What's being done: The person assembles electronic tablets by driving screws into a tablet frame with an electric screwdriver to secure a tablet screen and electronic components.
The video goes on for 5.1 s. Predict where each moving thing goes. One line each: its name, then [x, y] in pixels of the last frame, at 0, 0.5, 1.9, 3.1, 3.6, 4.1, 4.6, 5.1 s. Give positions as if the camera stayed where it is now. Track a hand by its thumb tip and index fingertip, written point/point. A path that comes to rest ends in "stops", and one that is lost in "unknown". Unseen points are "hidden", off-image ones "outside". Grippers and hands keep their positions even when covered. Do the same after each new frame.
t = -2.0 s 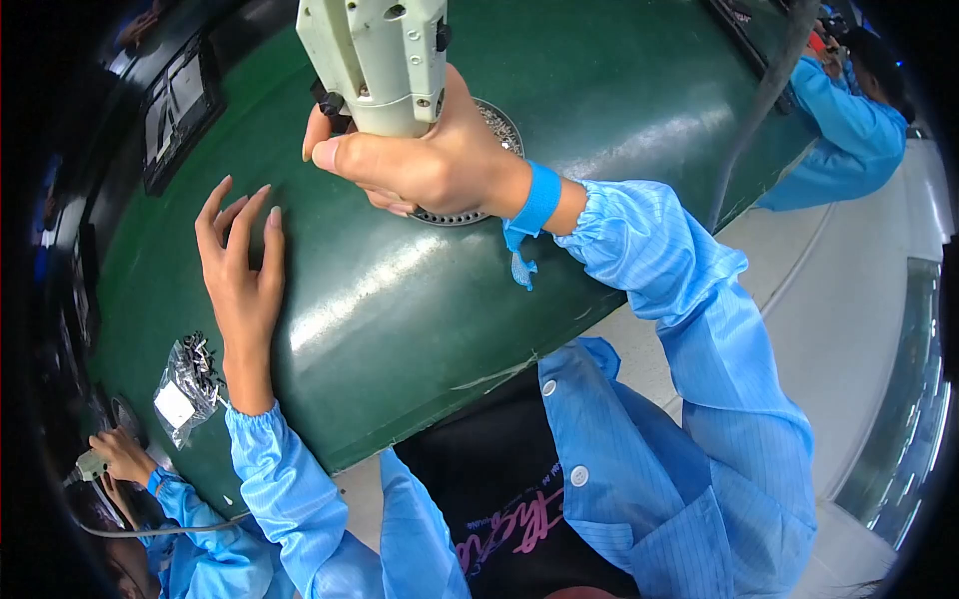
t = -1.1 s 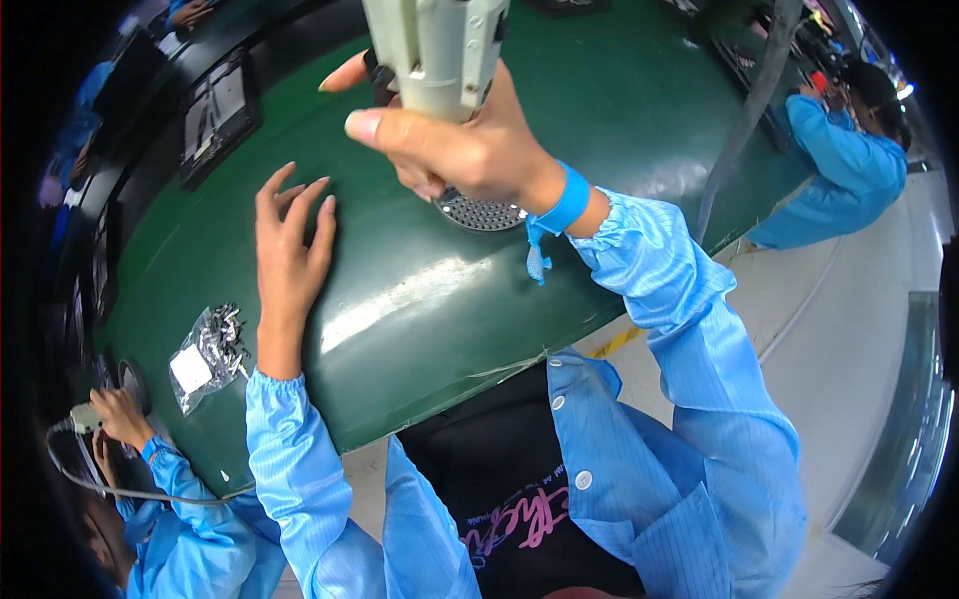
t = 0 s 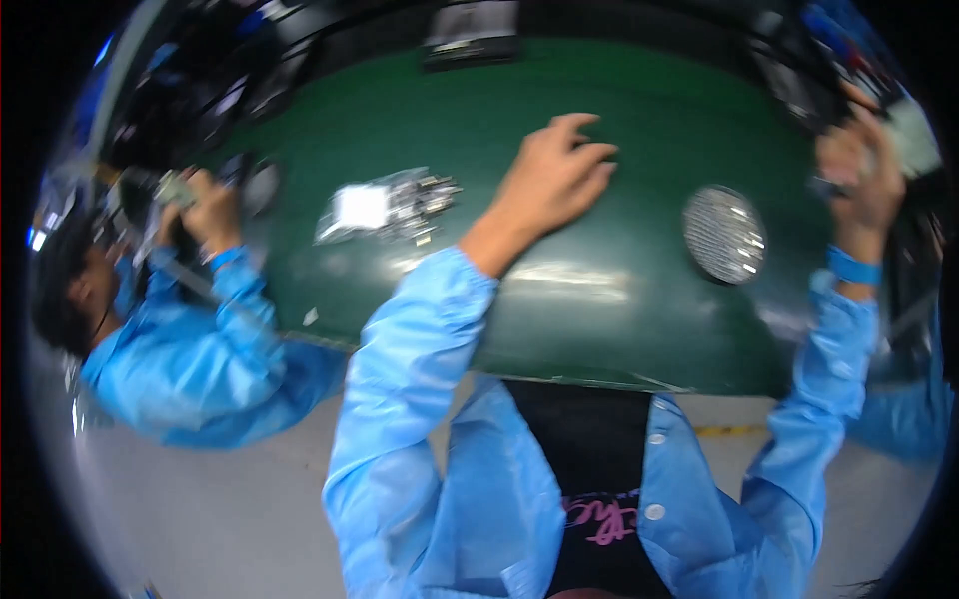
pale green electric screwdriver: [904, 138] [827, 170] [812, 173] [824, 178] [822, 179] [820, 177] [814, 172] [807, 192]
left hand: [608, 172]/[610, 150] [601, 175]/[610, 155] [601, 180]/[607, 162] [601, 175]/[609, 157] [602, 178]/[607, 161] [601, 178]/[606, 161] [595, 175]/[602, 156] [672, 57]/[643, 51]
right hand: [872, 122]/[846, 100] [760, 161]/[745, 151] [745, 177]/[740, 175] [752, 177]/[746, 177] [749, 179]/[744, 181] [748, 179]/[743, 181] [744, 175]/[729, 161] [748, 188]/[742, 169]

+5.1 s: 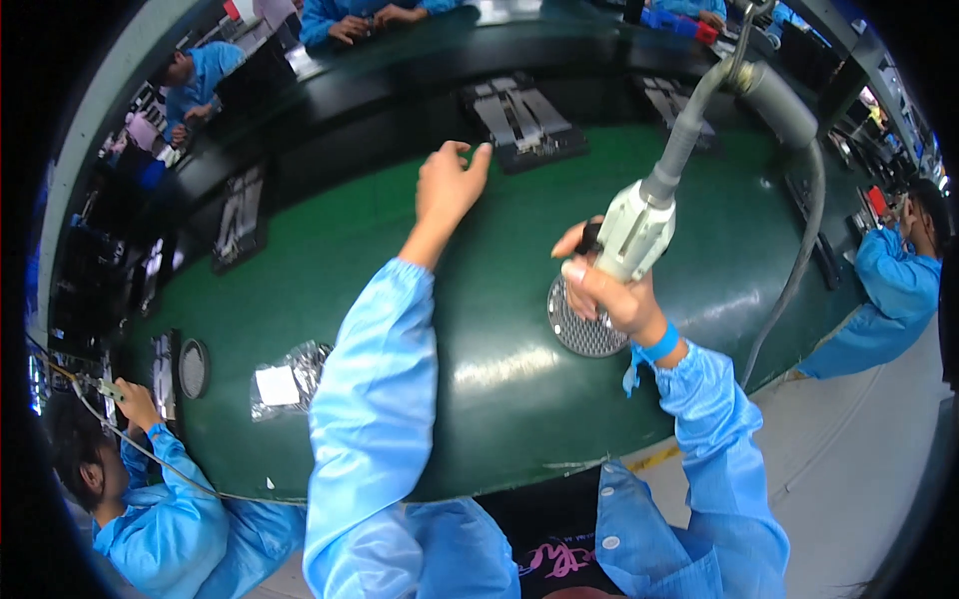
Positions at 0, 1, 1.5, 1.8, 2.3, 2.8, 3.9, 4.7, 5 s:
pale green electric screwdriver: [634, 237] [638, 220] [639, 223] [634, 225] [628, 232] [629, 223] [562, 214] [402, 246] [404, 243]
black tablet frame with silver panel: [521, 120] [425, 349] [479, 386] [479, 386] [479, 386] [479, 386] [496, 412] [474, 422] [468, 426]
small black flex component: hidden hidden hidden hidden [327, 398] [336, 358] [425, 326] stops
left hand: [489, 149]/[465, 151] [393, 362]/[355, 328] [370, 400]/[367, 401] [344, 384]/[332, 401] [345, 389]/[324, 399] [332, 360]/[329, 359] [419, 328]/[420, 327] [418, 333]/[428, 328] [418, 333]/[428, 327]
right hand: [570, 268]/[562, 249] [586, 247]/[573, 230] [586, 251]/[568, 233] [580, 256]/[564, 238] [570, 265]/[556, 247] [568, 263]/[557, 246] [500, 252]/[493, 245] [371, 279]/[364, 282] [375, 274]/[365, 278]

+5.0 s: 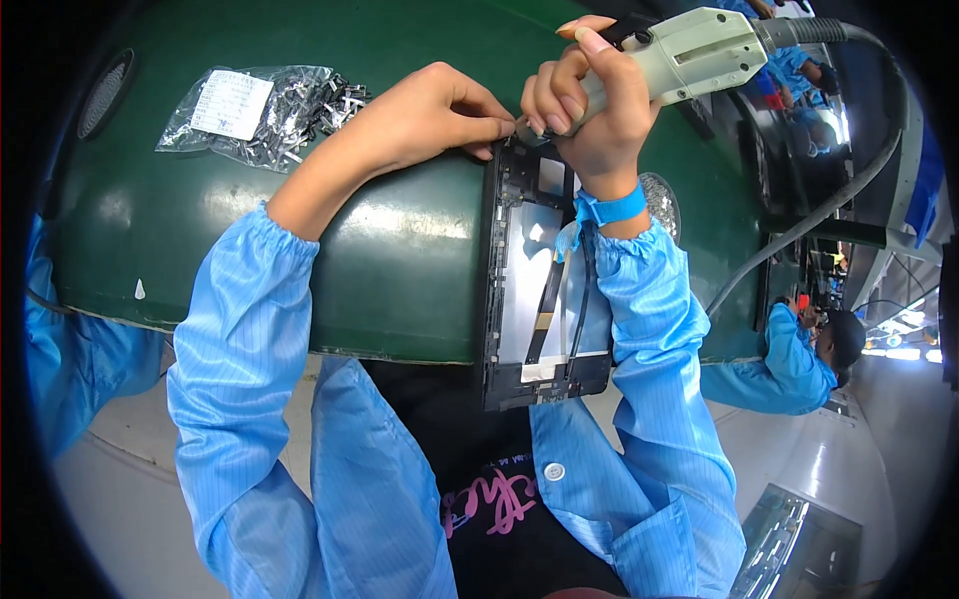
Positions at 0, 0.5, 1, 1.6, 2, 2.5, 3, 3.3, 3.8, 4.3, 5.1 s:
pale green electric screwdriver: [689, 60] [672, 55] [655, 62] [728, 75] [781, 128] [780, 211] [769, 209] [776, 206] [779, 219] [776, 208] [766, 210]
black tablet frame with silver panel: [547, 279] [546, 280] [555, 284] [557, 252] [587, 8] outside outside stops
black tablet frame with silver panel: [812, 172] [812, 172] [812, 172] [812, 172] [812, 172] [812, 172] [673, 41] [698, 41] [575, 224] [558, 223] [558, 223]
small black flex component: hidden hidden hidden hidden hidden hidden hidden hidden hidden [326, 127] outside
left hand: [513, 131]/[510, 133] [508, 130]/[508, 130] [508, 129]/[505, 128] [512, 374]/[496, 291] [482, 51]/[473, 5] outside [649, 50]/[603, 27] [642, 18]/[606, 1] [475, 246]/[442, 214] [310, 152]/[312, 132] [438, 1]/outside
right hand: [600, 40]/[560, 30] [562, 19]/[563, 41] [552, 19]/[557, 42] [653, 10]/outside [742, 104]/[733, 91] [752, 185]/[748, 171] [733, 183]/[728, 164] [737, 180]/[731, 160] [744, 191]/[736, 167] [724, 189]/[718, 170] [725, 186]/[712, 166]

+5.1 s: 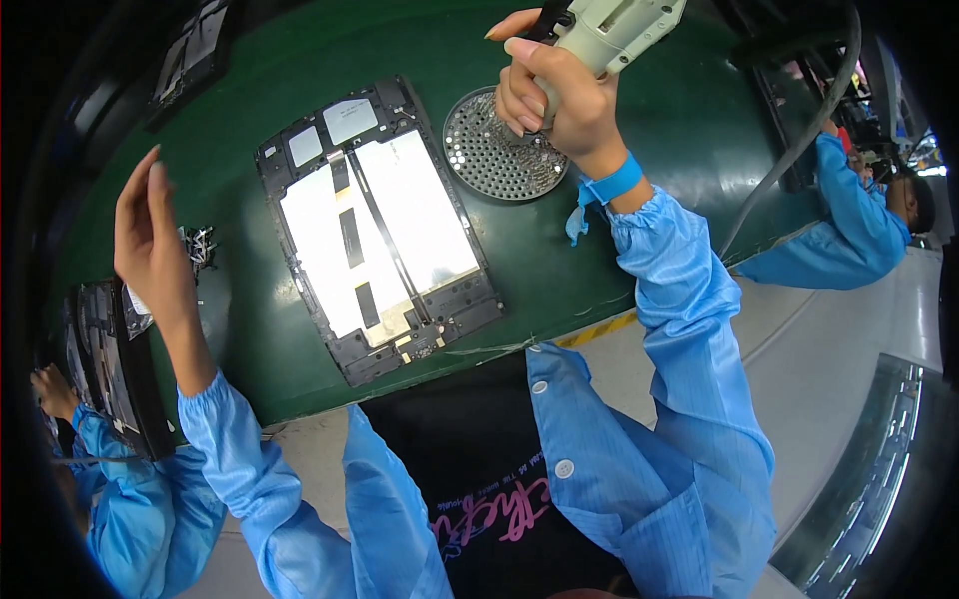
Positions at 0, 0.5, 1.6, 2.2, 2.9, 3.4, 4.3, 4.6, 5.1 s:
pale green electric screwdriver: [617, 27] [618, 29] [618, 34] [649, 25] outside [224, 7] [220, 25] [218, 24] [222, 55]
black tablet frame with silver panel: [378, 232] [378, 232] [378, 232] [378, 232] [369, 245] [361, 249] [339, 258] [333, 260] [327, 262]
small black flex component: [160, 153] [226, 151] [231, 151] [265, 142] [274, 152] stops
left hand: [162, 178]/[157, 156] [213, 177]/[208, 154] [219, 174]/[217, 156] [249, 157]/[256, 150] [267, 162]/[278, 152] [271, 159]/[286, 149] stops
right hand: [522, 45]/[490, 38] [524, 42]/[490, 36] [512, 50]/[493, 52] [551, 30]/[519, 4] outside [183, 82]/[193, 95] [189, 91]/[190, 97] [188, 91]/[189, 97] [183, 106]/[196, 113]

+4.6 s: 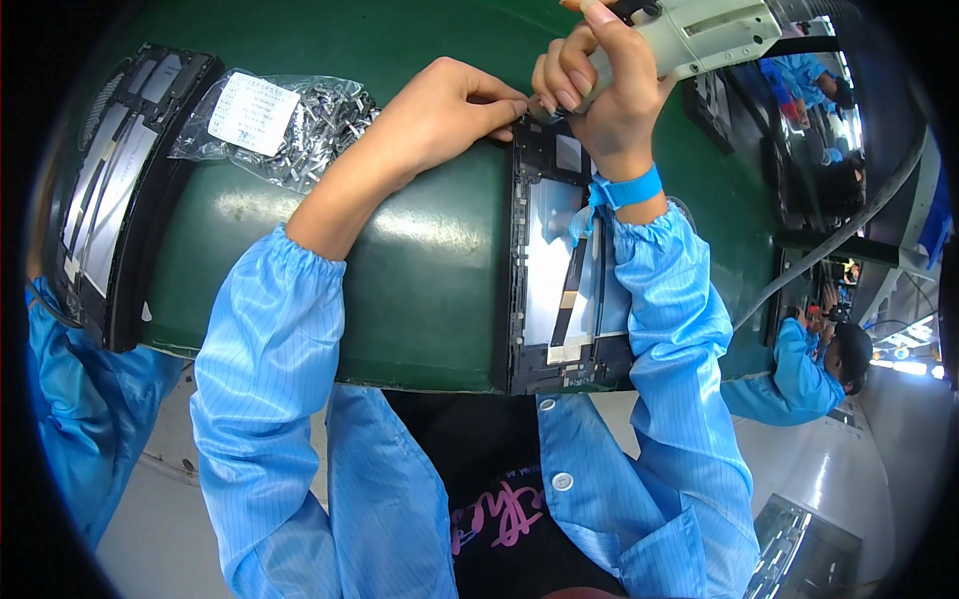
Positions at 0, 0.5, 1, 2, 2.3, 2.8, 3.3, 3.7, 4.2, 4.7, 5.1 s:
pale green electric screwdriver: [704, 37] [668, 46] [672, 33] [804, 139] [822, 203] [790, 289] [789, 285] [787, 284] [786, 284] [798, 280] [778, 278]
black tablet frame with silver panel: [569, 264] [564, 261] [559, 285] outside outside outside stops
black tablet frame with silver panel: hidden hidden hidden [664, 63] [664, 63] [664, 63] [664, 63] [664, 63] [664, 63] [664, 63] [618, 10]
left hand: [522, 109]/[525, 109] [522, 113]/[522, 112] [561, 183]/[527, 132] [502, 5]/outside outside [570, 153]/[577, 137] [566, 149]/[574, 132] [566, 148]/[575, 132] [570, 151]/[577, 135] [588, 74]/[596, 55] [623, 21]/outside
right hand: [598, 8]/[576, 4] [575, 6]/[574, 27] [573, 20]/[570, 30] [768, 108]/[757, 95] [790, 170]/[786, 158] [750, 267]/[738, 261] [745, 263]/[741, 251] [742, 262]/[738, 251] [736, 259]/[729, 262] [757, 257]/[757, 223] [745, 259]/[750, 236]

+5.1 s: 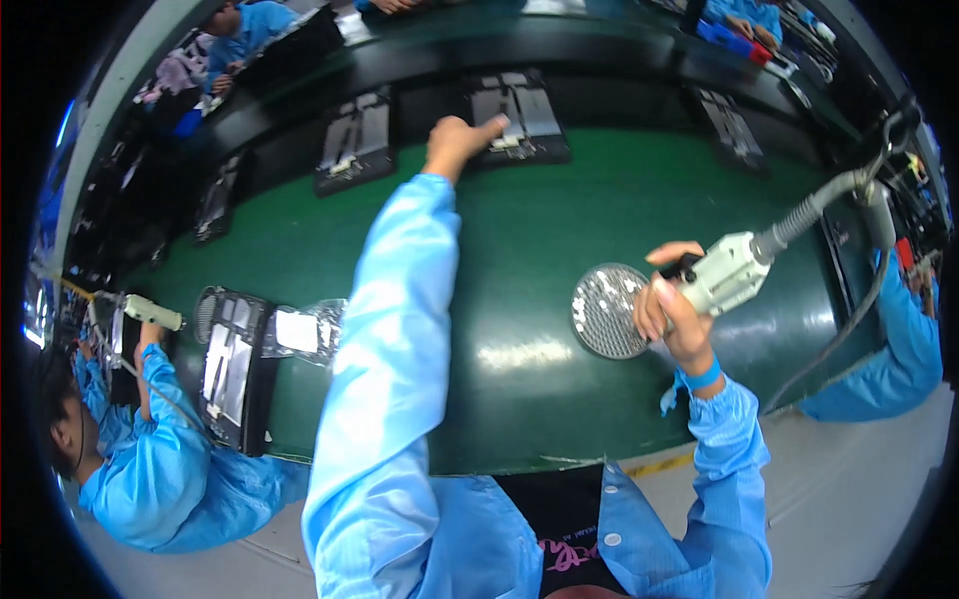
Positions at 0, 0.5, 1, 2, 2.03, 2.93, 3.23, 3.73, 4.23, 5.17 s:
pale green electric screwdriver: [722, 276] [740, 266] [733, 264] [725, 262] [724, 263] [730, 267] [729, 262] [624, 202] [449, 197] [458, 210]
black tablet frame with silver panel: [515, 117] [496, 154] [497, 371] [500, 369] [500, 369] [500, 369] [500, 369] [522, 388] stops
small black flex component: hidden hidden hidden [358, 268] [361, 267] [450, 272] [444, 274] [468, 298] [462, 293] [460, 293]
left hand: [517, 128]/[476, 137] [460, 159]/[422, 133] [458, 409]/[424, 366] [341, 277]/[344, 262] [340, 277]/[343, 262] [430, 277]/[433, 266] [427, 279]/[429, 267] [447, 301]/[454, 291] stops
right hand: [665, 284]/[665, 256] [679, 266]/[674, 241] [682, 268]/[665, 243] [674, 269]/[662, 244] [673, 269]/[661, 244] [671, 278]/[657, 252] [669, 275]/[657, 245] [552, 227]/[539, 217] [400, 233]/[401, 227] [407, 233]/[406, 232]

